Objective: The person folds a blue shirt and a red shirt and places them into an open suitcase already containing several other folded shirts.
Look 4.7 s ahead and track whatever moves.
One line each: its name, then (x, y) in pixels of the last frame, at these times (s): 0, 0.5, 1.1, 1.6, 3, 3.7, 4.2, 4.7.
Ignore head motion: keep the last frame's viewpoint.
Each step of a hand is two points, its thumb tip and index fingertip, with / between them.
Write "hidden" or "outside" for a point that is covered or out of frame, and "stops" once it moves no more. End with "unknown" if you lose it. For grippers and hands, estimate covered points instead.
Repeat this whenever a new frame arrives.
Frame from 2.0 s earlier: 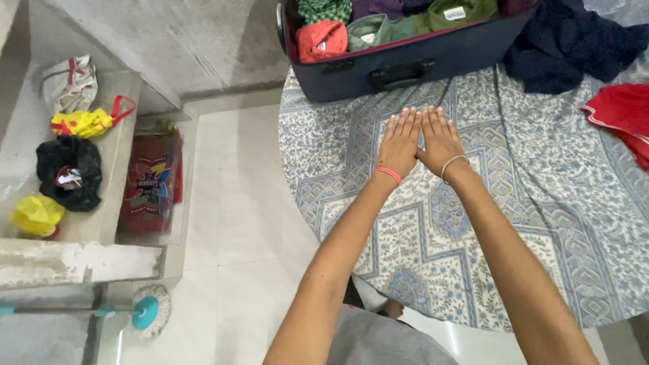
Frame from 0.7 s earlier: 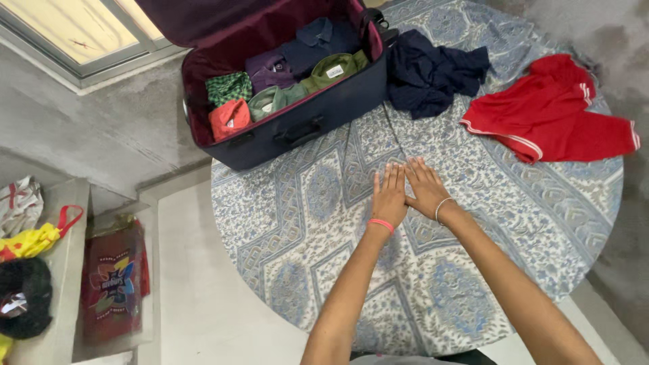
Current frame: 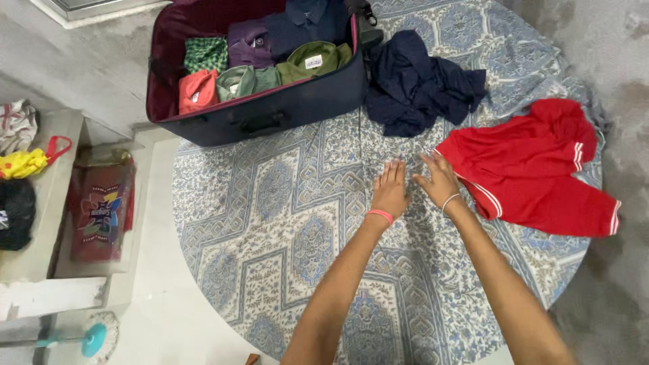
navy blue shirt: (419, 83) (414, 75) (392, 157) (430, 180) (393, 209) (395, 216) stops
left hand: (406, 195)/(401, 163) (397, 164)/(389, 144) (364, 161)/(371, 156) (327, 199)/(323, 173) (404, 233)/(405, 228) (419, 228)/(408, 237) (408, 216)/(397, 225) (400, 214)/(395, 222)
right hand: (415, 177)/(423, 154) (401, 112)/(422, 73) (413, 181)/(413, 174) (448, 199)/(445, 186) (419, 230)/(426, 220) (417, 247)/(422, 246) (413, 261)/(414, 257) (412, 257)/(415, 254)

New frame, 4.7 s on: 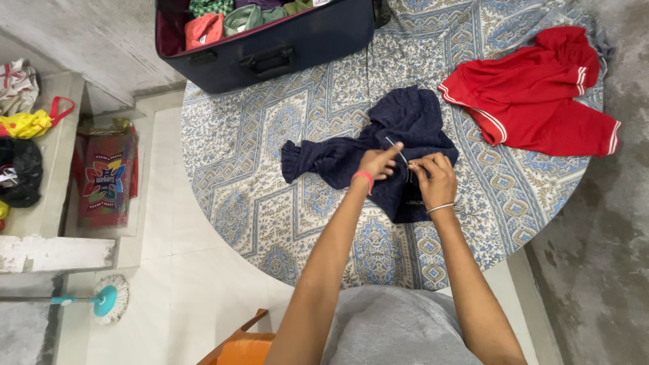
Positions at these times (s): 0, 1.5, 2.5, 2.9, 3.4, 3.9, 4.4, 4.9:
navy blue shirt: (398, 140) (392, 140) (350, 145) (339, 151) (341, 159) (327, 80) (331, 122) (347, 144)
left hand: (399, 144)/(394, 157) (362, 141)/(362, 140) (317, 180)/(323, 159) (257, 137)/(262, 136) (324, 161)/(316, 143) (322, 113)/(333, 108) (298, 164)/(298, 162) (275, 174)/(273, 174)
right hand: (410, 165)/(413, 163) (417, 172)/(416, 165) (345, 140)/(348, 127) (333, 201)/(329, 196) (334, 196)/(369, 176) (362, 99)/(359, 72) (335, 159)/(351, 144) (411, 201)/(422, 203)

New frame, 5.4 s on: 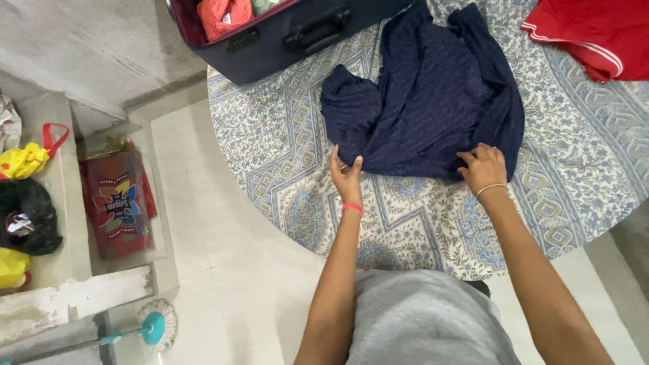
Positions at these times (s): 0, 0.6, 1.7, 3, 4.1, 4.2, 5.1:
navy blue shirt: (431, 106) (434, 92) (428, 84) (430, 86) (429, 85) (429, 83) (414, 94)
left hand: (361, 159)/(335, 145) (369, 146)/(361, 121) (312, 94)/(296, 89) (300, 115)/(298, 117) (305, 106)/(304, 99) (300, 104)/(298, 97) (379, 154)/(372, 149)
right hand: (460, 168)/(460, 152) (448, 139)/(448, 126) (459, 125)/(462, 128) (463, 138)/(463, 131) (468, 124)/(471, 103) (467, 127)/(470, 111) (423, 128)/(427, 124)

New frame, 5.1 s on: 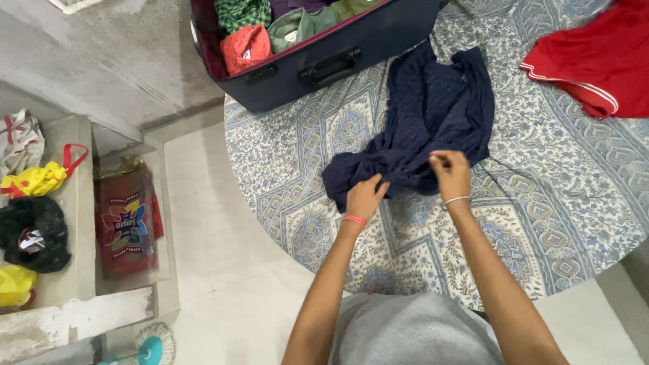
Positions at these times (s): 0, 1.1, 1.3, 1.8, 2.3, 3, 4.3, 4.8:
navy blue shirt: (424, 127) (426, 155) (428, 150) (436, 129) (430, 128) (447, 151) (466, 110) (466, 136)
left hand: (389, 183)/(381, 177) (409, 208)/(399, 201) (399, 226)/(387, 191) (354, 182)/(347, 153) (356, 175)/(356, 158) (355, 174)/(357, 155) (350, 158)/(363, 153) (358, 210)/(364, 191)
right hand: (432, 159)/(436, 155) (433, 230)/(447, 205) (497, 199)/(496, 186) (490, 131)/(480, 114) (444, 124)/(433, 104) (472, 130)/(473, 125) (557, 170)/(538, 165) (530, 195)/(536, 195)

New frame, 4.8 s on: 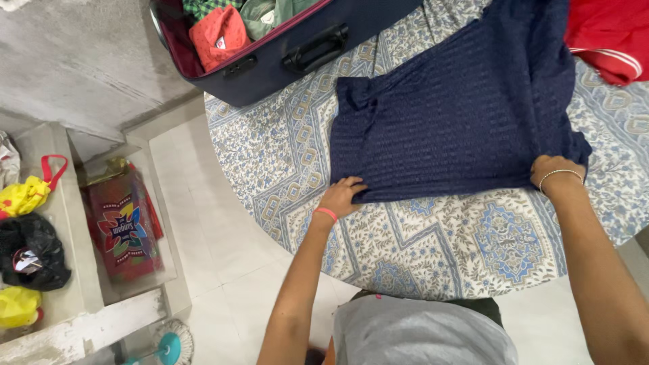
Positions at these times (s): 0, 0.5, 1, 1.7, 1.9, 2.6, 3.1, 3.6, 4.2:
navy blue shirt: (467, 117) (465, 113) (449, 112) (443, 121) (442, 123) (435, 119) (430, 113) (441, 118) (460, 117)
left hand: (360, 207)/(365, 186) (339, 89)/(333, 87) (320, 81)/(316, 83) (321, 89)/(315, 91) (318, 83)/(319, 92) (321, 78)/(308, 72) (327, 177)/(325, 172) (335, 193)/(334, 193) (419, 176)/(420, 161)
right hand: (537, 171)/(543, 170) (451, 65)/(443, 62) (445, 41)/(446, 37) (442, 44)/(447, 35) (445, 44)/(448, 39) (408, 63)/(412, 58) (345, 208)/(347, 184) (343, 209)/(340, 197) (567, 155)/(570, 145)

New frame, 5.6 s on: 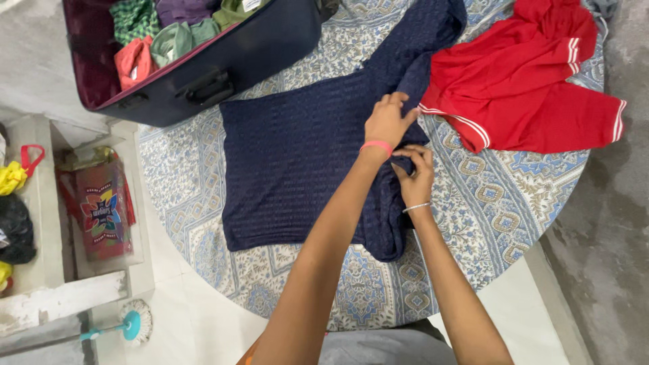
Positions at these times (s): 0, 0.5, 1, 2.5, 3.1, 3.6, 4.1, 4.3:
navy blue shirt: (335, 157) (339, 146) (355, 157) (353, 177) (331, 158) (316, 146) (310, 146) (310, 146)
left hand: (419, 112)/(405, 100) (441, 91)/(430, 90) (402, 164)/(402, 152) (264, 248)/(271, 235) (226, 213)/(224, 206) (227, 190)/(222, 183) (257, 213)/(246, 191) (239, 212)/(223, 193)
right hand: (394, 164)/(399, 153) (436, 165)/(446, 169) (479, 179)/(495, 172) (365, 238)/(355, 228) (369, 197)/(368, 198) (347, 168)/(354, 164) (270, 219)/(274, 194) (274, 217)/(277, 193)

